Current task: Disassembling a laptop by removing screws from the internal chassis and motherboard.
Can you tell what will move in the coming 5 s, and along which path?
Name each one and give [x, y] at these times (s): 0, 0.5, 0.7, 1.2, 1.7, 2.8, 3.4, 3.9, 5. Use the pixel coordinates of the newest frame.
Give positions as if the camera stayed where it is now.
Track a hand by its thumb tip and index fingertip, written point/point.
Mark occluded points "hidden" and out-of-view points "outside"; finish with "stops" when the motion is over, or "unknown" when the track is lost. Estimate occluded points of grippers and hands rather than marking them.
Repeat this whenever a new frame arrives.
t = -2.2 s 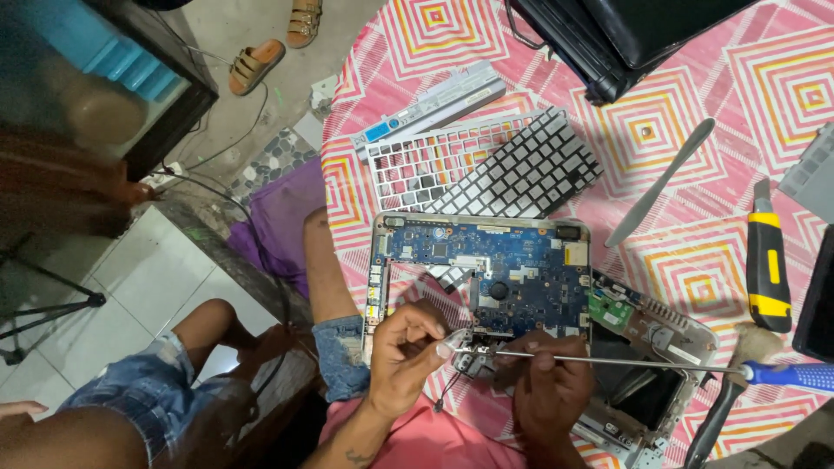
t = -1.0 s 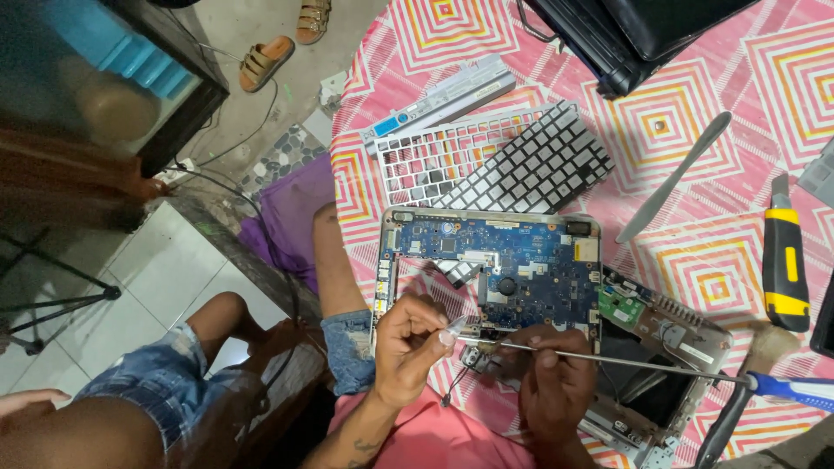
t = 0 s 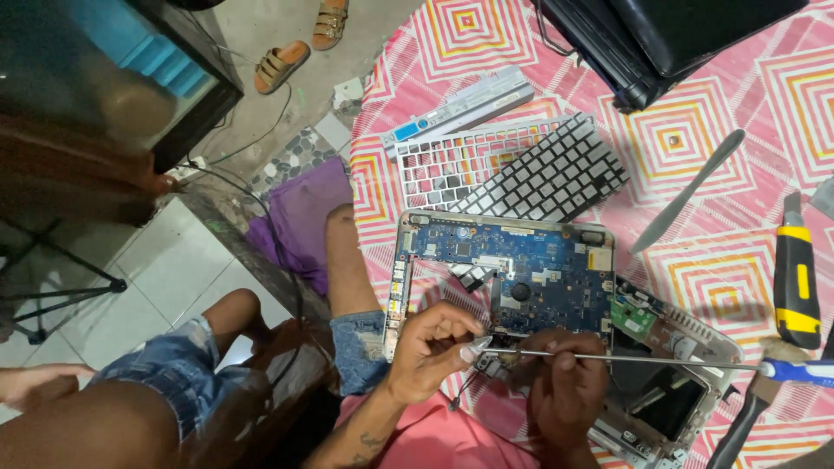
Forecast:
long screwdriver with blue and white handle: [684, 363] [671, 361] [671, 362] [672, 365] [674, 371] [703, 390] [793, 401] [739, 381] [800, 365]
left hand: [478, 347]/[479, 331] [458, 339]/[469, 323] [455, 338]/[466, 321] [461, 335]/[462, 319] [461, 331]/[459, 313] [470, 345]/[476, 324] [502, 398]/[505, 340] [502, 378]/[499, 341] [502, 380]/[499, 345]
right hand: [566, 354]/[553, 352] [559, 350]/[547, 350] [563, 351]/[550, 350] [564, 350]/[552, 349] [558, 353]/[549, 349] [574, 361]/[566, 359] [645, 356]/[645, 350] [588, 349]/[592, 341] [658, 326]/[663, 319]

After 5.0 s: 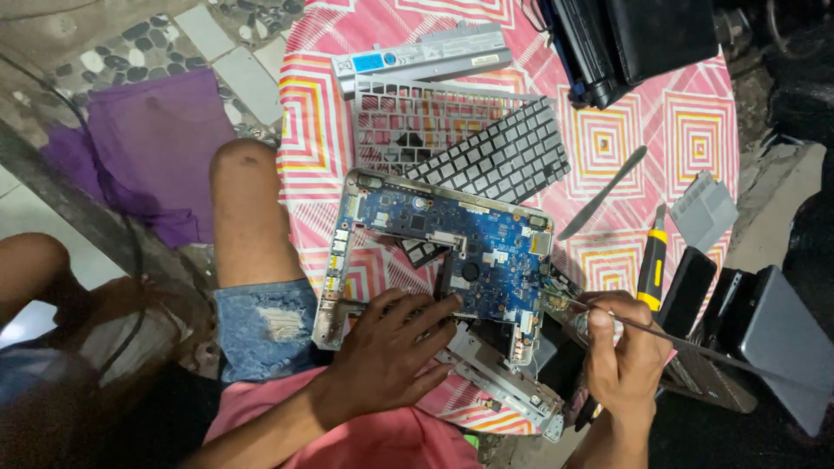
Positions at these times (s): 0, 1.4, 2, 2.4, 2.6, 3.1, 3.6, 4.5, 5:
long screwdriver with blue and white handle: [710, 353] [718, 342] [718, 338] [720, 350] [717, 342] [693, 349] [727, 355] [739, 359] [729, 356]
left hand: [454, 365]/[453, 330] [463, 354]/[454, 328] [456, 354]/[454, 329] [458, 359]/[454, 329] [460, 360]/[456, 329] [461, 362]/[457, 328] [461, 362]/[455, 331] [456, 348]/[449, 322] [458, 346]/[448, 320]
right hand: [602, 315]/[601, 308] [610, 313]/[604, 313] [605, 311]/[601, 309] [592, 304]/[594, 308] [599, 303]/[599, 308] [594, 306]/[591, 302] [633, 315]/[618, 318] [614, 302]/[595, 301] [613, 306]/[597, 311]

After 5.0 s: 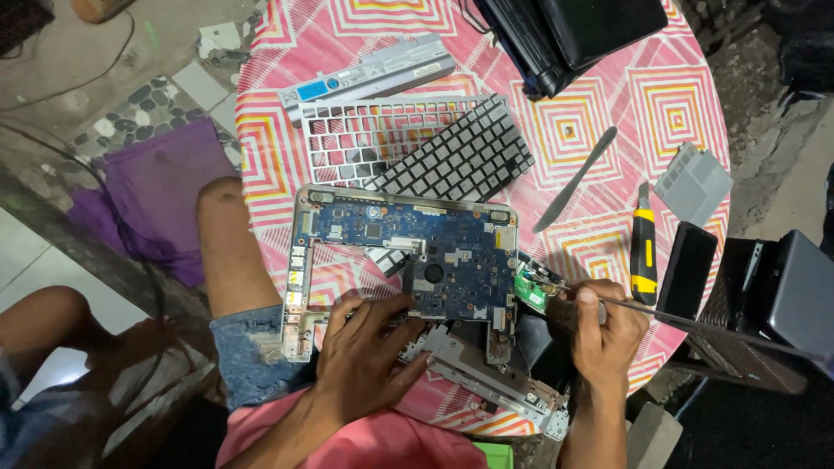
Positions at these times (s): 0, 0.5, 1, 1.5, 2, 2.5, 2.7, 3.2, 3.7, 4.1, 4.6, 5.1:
long screwdriver with blue and white handle: [704, 328] [685, 365] [607, 372] [593, 350] [583, 331] [650, 191] [648, 180] [599, 165] [634, 109] stops
laptop chassis frame with blue motherboard: [401, 264] [402, 264] [402, 264] [402, 264] [402, 264] [405, 264] [403, 262] [403, 260] [404, 262] [405, 253] [489, 268] [524, 249]
left hand: [431, 349]/[420, 324] [435, 360]/[429, 344] [445, 378]/[444, 361] [449, 369]/[444, 361] [454, 383]/[447, 364] [310, 319]/[312, 323] [264, 305]/[260, 305] [298, 309]/[297, 299] [282, 307]/[283, 297] [265, 299]/[264, 294] [327, 298]/[335, 282] [348, 288]/[351, 263]
right hand: [588, 291]/[578, 299] [591, 338]/[578, 334] [541, 372]/[519, 363] [508, 359]/[489, 357] [499, 356]/[483, 362] [615, 273]/[621, 312] [626, 246]/[623, 277] [576, 210]/[587, 234] [530, 272]/[523, 266] [539, 301]/[535, 274] [661, 354]/[618, 309] [687, 364]/[673, 301]

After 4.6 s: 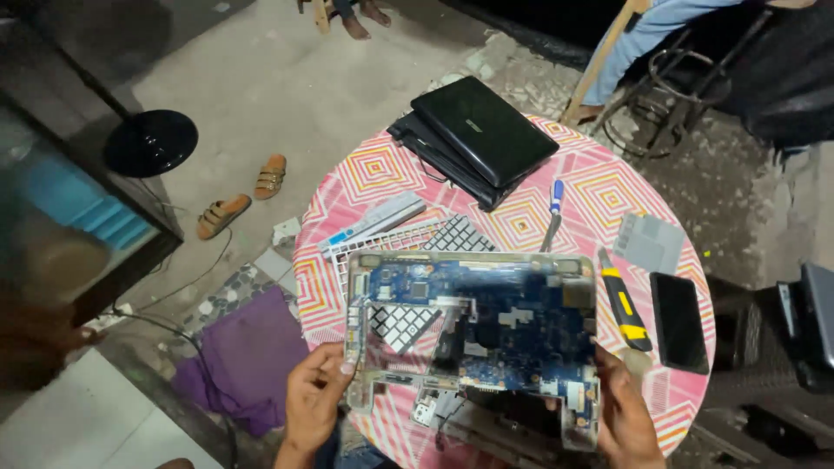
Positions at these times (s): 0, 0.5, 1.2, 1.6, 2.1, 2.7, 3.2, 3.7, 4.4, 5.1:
laptop chassis frame with blue motherboard: [472, 332] [485, 307] [470, 320] [474, 307] [471, 253] [473, 261] [471, 259] [460, 270] [455, 313] [409, 356]
left hand: [350, 364]/[356, 356] [361, 351]/[363, 335] [331, 367]/[363, 336] [323, 347]/[375, 339] [332, 323]/[378, 320] [349, 325]/[385, 325] [345, 319]/[383, 320] [335, 329]/[368, 328] [332, 366]/[374, 363] [350, 414]/[331, 385]
right hand: [618, 370]/[581, 344] [605, 356]/[590, 316] [664, 407]/[638, 345] [588, 354]/[582, 317] [422, 304]/[482, 235] [459, 285]/[422, 205] [437, 279]/[422, 226] [414, 280]/[415, 223] [412, 329]/[409, 263] [401, 341]/[396, 305]

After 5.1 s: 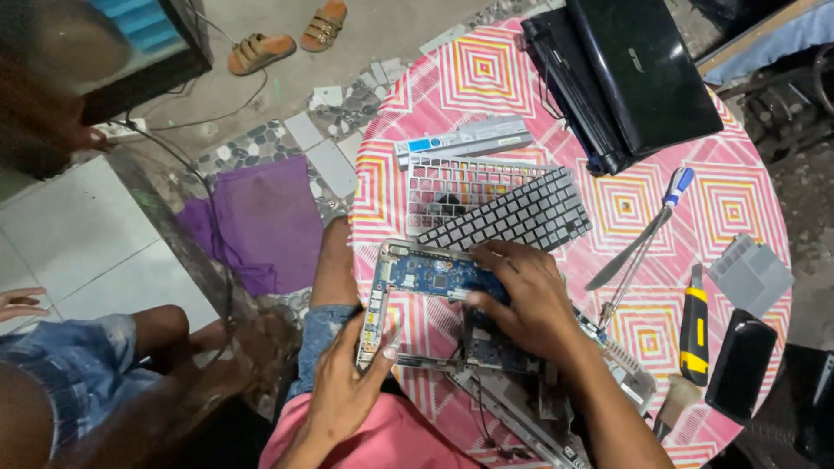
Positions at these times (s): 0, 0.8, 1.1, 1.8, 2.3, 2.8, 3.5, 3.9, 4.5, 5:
laptop chassis frame with blue motherboard: [463, 306] [460, 307] [451, 299] [451, 293] [452, 298] [450, 301] [450, 295] [451, 290] stops
left hand: [389, 349]/[371, 308] [470, 386]/[469, 350] [462, 370]/[460, 338] [477, 365]/[466, 332] [461, 360]/[450, 323] [481, 367]/[453, 327] [470, 344]/[443, 292] [478, 323]/[448, 281] stops
right hand: [472, 297]/[474, 252] [521, 380]/[547, 345] [512, 367]/[537, 339] [585, 355]/[594, 342] [531, 287]/[540, 262] [539, 288]/[539, 282] [555, 289]/[552, 278] [556, 285]/[554, 263] [626, 286]/[627, 300] [606, 273]/[632, 263]

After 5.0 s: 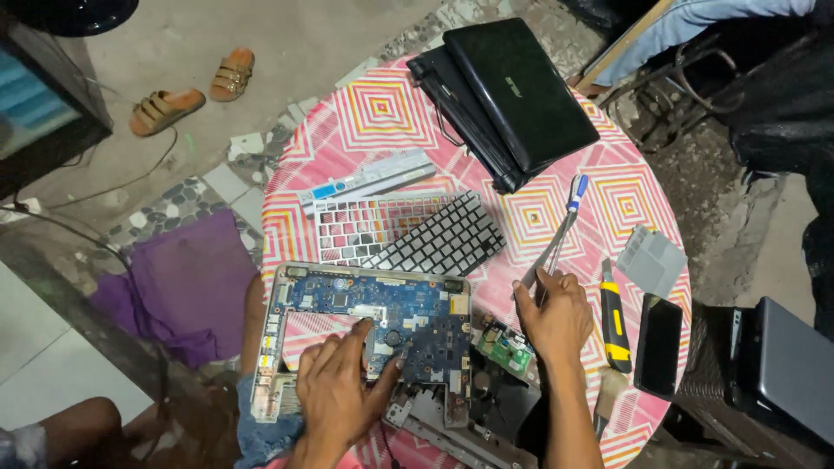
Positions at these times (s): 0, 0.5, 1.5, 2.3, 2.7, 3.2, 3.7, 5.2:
metal table knife: [549, 250] [518, 270] [507, 276] [518, 248] [526, 228] [678, 281] [544, 273] [514, 249]
left hand: [397, 358]/[368, 324] [401, 374]/[375, 326] [402, 376]/[381, 327] [396, 373]/[374, 331] [396, 373]/[375, 335] [397, 369]/[370, 328] [410, 377]/[371, 330] [411, 380]/[370, 331]
right hand: [519, 285]/[542, 271] [534, 279]/[518, 246] [509, 284]/[501, 267] [502, 281]/[501, 277] [533, 229]/[530, 228] [597, 337]/[622, 324] [476, 288]/[476, 286] [478, 278]/[478, 287]

